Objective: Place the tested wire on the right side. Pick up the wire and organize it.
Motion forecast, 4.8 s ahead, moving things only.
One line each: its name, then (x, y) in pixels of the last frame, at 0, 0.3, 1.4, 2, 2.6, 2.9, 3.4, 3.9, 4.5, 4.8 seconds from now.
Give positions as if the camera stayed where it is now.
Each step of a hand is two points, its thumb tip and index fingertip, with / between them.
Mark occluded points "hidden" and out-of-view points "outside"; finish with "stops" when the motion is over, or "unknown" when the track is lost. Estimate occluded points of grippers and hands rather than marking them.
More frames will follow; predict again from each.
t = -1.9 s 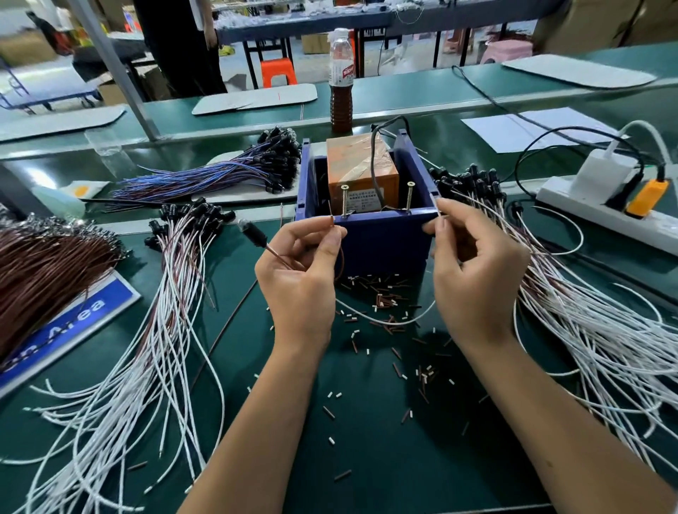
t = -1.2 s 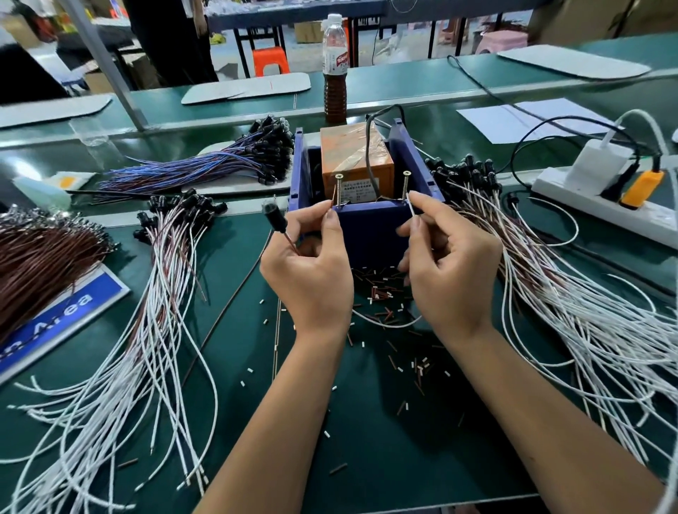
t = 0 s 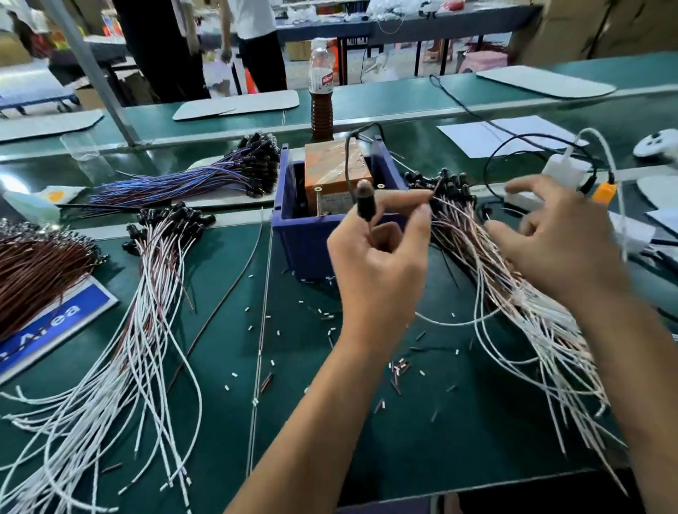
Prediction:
white and brown wire with black bulb socket: (423, 317) (487, 189) (485, 240) hidden hidden hidden hidden hidden hidden hidden
white and brown wire with black bulb socket: hidden hidden hidden hidden hidden (152, 219) (212, 241) (317, 244) (345, 267) (337, 274)
left hand: (416, 210)/(426, 206) (496, 186)/(503, 209) (457, 204)/(450, 205) (413, 296)/(402, 319) (150, 245)/(145, 241) (148, 226)/(146, 230) (133, 108)/(134, 121) (231, 137)/(238, 180) (332, 211)/(319, 250) (345, 266)/(345, 272)
right hand: (485, 221)/(500, 189) (580, 201)/(621, 161) (532, 284)/(569, 307) (420, 267)/(433, 280) (249, 312)/(266, 318) (253, 305)/(267, 311) (259, 283)/(267, 287) (342, 233)/(315, 232) (377, 261)/(379, 252) (367, 282)/(368, 281)

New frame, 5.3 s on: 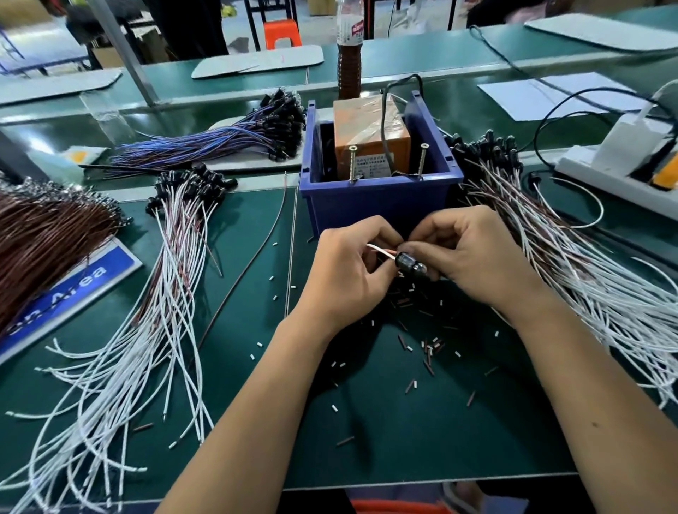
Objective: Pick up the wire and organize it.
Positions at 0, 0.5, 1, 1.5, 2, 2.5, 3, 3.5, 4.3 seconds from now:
white and brown wire with black bulb socket: (382, 251) (381, 249) (388, 270) (362, 290) (361, 293) (377, 246) (373, 270) (350, 318) (356, 322)
left hand: (391, 260)/(394, 253) (386, 252)/(393, 252) (385, 230)/(382, 237) (363, 213)/(364, 221) (356, 214)/(359, 220) (365, 218)/(367, 226) (369, 221)/(370, 229) (388, 220)/(393, 228) (392, 232)/(403, 233)
right hand: (398, 249)/(408, 250) (409, 233)/(407, 238) (434, 233)/(421, 229) (444, 285)/(413, 249) (395, 319)/(365, 313) (428, 206)/(399, 224) (506, 160)/(475, 177) (377, 265)/(379, 290) (413, 214)/(411, 228)

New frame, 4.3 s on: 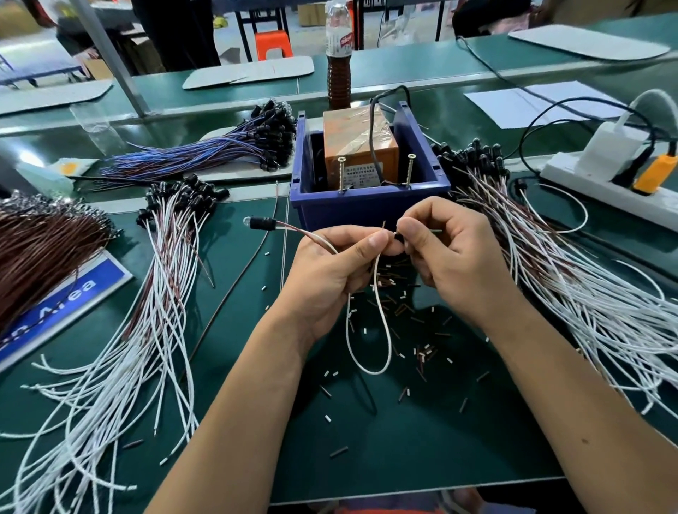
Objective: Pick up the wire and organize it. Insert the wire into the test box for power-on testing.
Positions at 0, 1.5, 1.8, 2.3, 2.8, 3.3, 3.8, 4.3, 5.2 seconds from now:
white and brown wire with black bulb socket: (347, 331) (373, 307) (372, 311) (362, 307) (359, 303) (359, 308) (358, 307) (358, 307) (499, 145)
left hand: (382, 240)/(392, 241) (377, 222)/(377, 228) (398, 242)/(392, 228) (332, 205)/(336, 187) (319, 207)/(325, 194) (329, 211)/(334, 192) (328, 211)/(333, 192) (330, 209)/(333, 191) (540, 122)/(578, 154)
right hand: (402, 223)/(400, 237) (395, 220)/(401, 230) (397, 221)/(402, 230) (422, 201)/(432, 198) (431, 195)/(424, 186) (424, 198)/(420, 174) (430, 197)/(425, 175) (432, 195)/(425, 173) (654, 130)/(656, 98)

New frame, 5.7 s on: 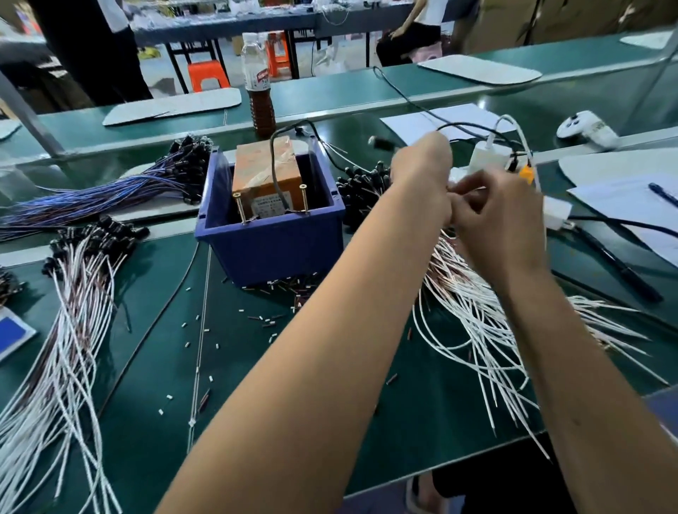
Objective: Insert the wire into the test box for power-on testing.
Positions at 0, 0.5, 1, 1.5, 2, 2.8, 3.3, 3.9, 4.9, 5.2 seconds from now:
white and brown wire with black bulb socket: (394, 148) (425, 216) hidden hidden hidden hidden hidden hidden hidden hidden
white and brown wire with black bulb socket: hidden hidden hidden hidden hidden (58, 206) (219, 260) (280, 279) (282, 269) (286, 267)
left hand: (439, 160)/(441, 164) (403, 192)/(398, 200) (396, 204)/(382, 199) (355, 274)/(359, 292) (63, 291)/(33, 289) outside (118, 180)/(128, 221) (283, 281)/(286, 268) (285, 271)/(282, 270) (283, 272)/(281, 271)
right hand: (449, 196)/(449, 192) (438, 235)/(444, 241) (431, 256)/(430, 254) (365, 246)/(350, 237) (153, 334)/(153, 338) (77, 215)/(74, 220) (292, 257)/(286, 264) (300, 266)/(299, 255) (298, 261)/(294, 264) (302, 254)/(299, 260)

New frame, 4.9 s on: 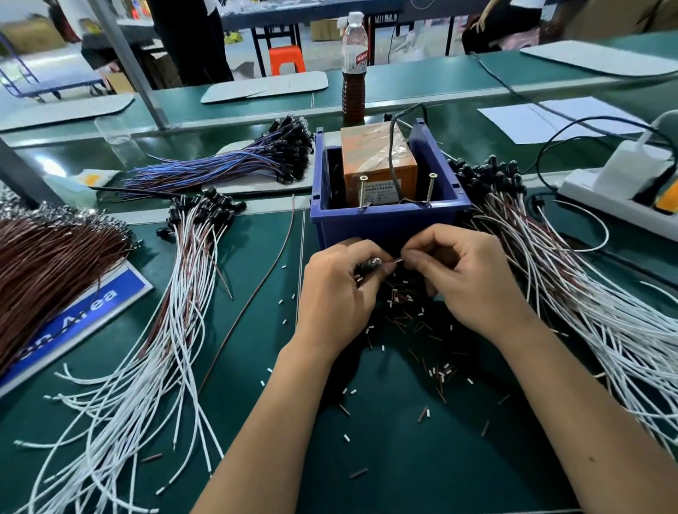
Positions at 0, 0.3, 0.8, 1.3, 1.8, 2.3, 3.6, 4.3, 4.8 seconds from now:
white and brown wire with black bulb socket: (388, 262) (392, 260) (396, 244) (392, 286) (341, 365) (336, 371) (330, 378) (374, 343) (371, 340)
left hand: (389, 264)/(387, 262) (387, 265)/(386, 263) (372, 255)/(373, 260) (378, 248)/(382, 254) (382, 247)/(388, 256) (381, 253)/(398, 261) (391, 265)/(398, 274) (361, 226)/(370, 227) (340, 230)/(345, 220)
right hand: (405, 255)/(403, 258) (411, 249)/(409, 254) (434, 257)/(411, 236) (511, 197)/(473, 178) (375, 314)/(383, 354) (393, 268)/(402, 269) (434, 221)/(434, 243) (432, 224)/(430, 232) (454, 221)/(449, 200)

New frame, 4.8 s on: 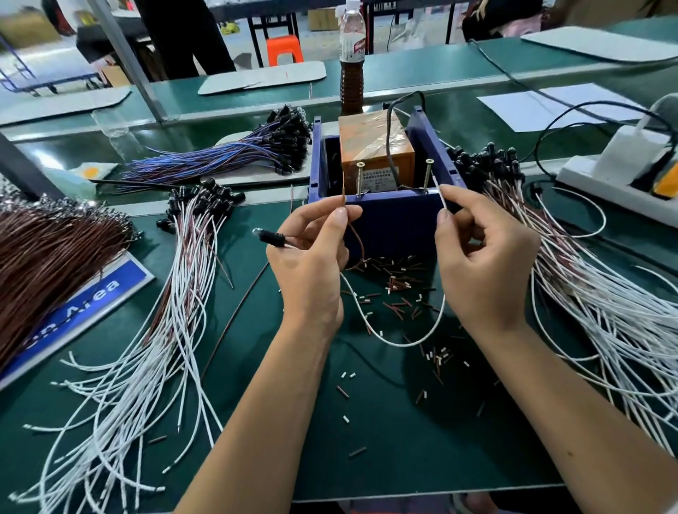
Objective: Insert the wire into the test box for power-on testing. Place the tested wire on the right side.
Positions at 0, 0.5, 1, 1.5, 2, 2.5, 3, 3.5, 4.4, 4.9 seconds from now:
white and brown wire with black bulb socket: (369, 324) (367, 333) (369, 329) (370, 330) (370, 333) (485, 325) (605, 135) (585, 193) hidden hidden
left hand: (338, 217)/(342, 207) (335, 211)/(342, 203) (344, 204)/(350, 200) (346, 203)/(352, 199) (347, 208)/(355, 206) (519, 144)/(533, 184) unknown
right hand: (450, 206)/(445, 186) (444, 217)/(438, 186) (443, 213)/(438, 184) (444, 215)/(440, 184) (444, 215)/(437, 187) (610, 163)/(603, 129) (610, 145)/(590, 176) (677, 238)/(645, 269) (524, 245)/(525, 237) (341, 295)/(349, 294)

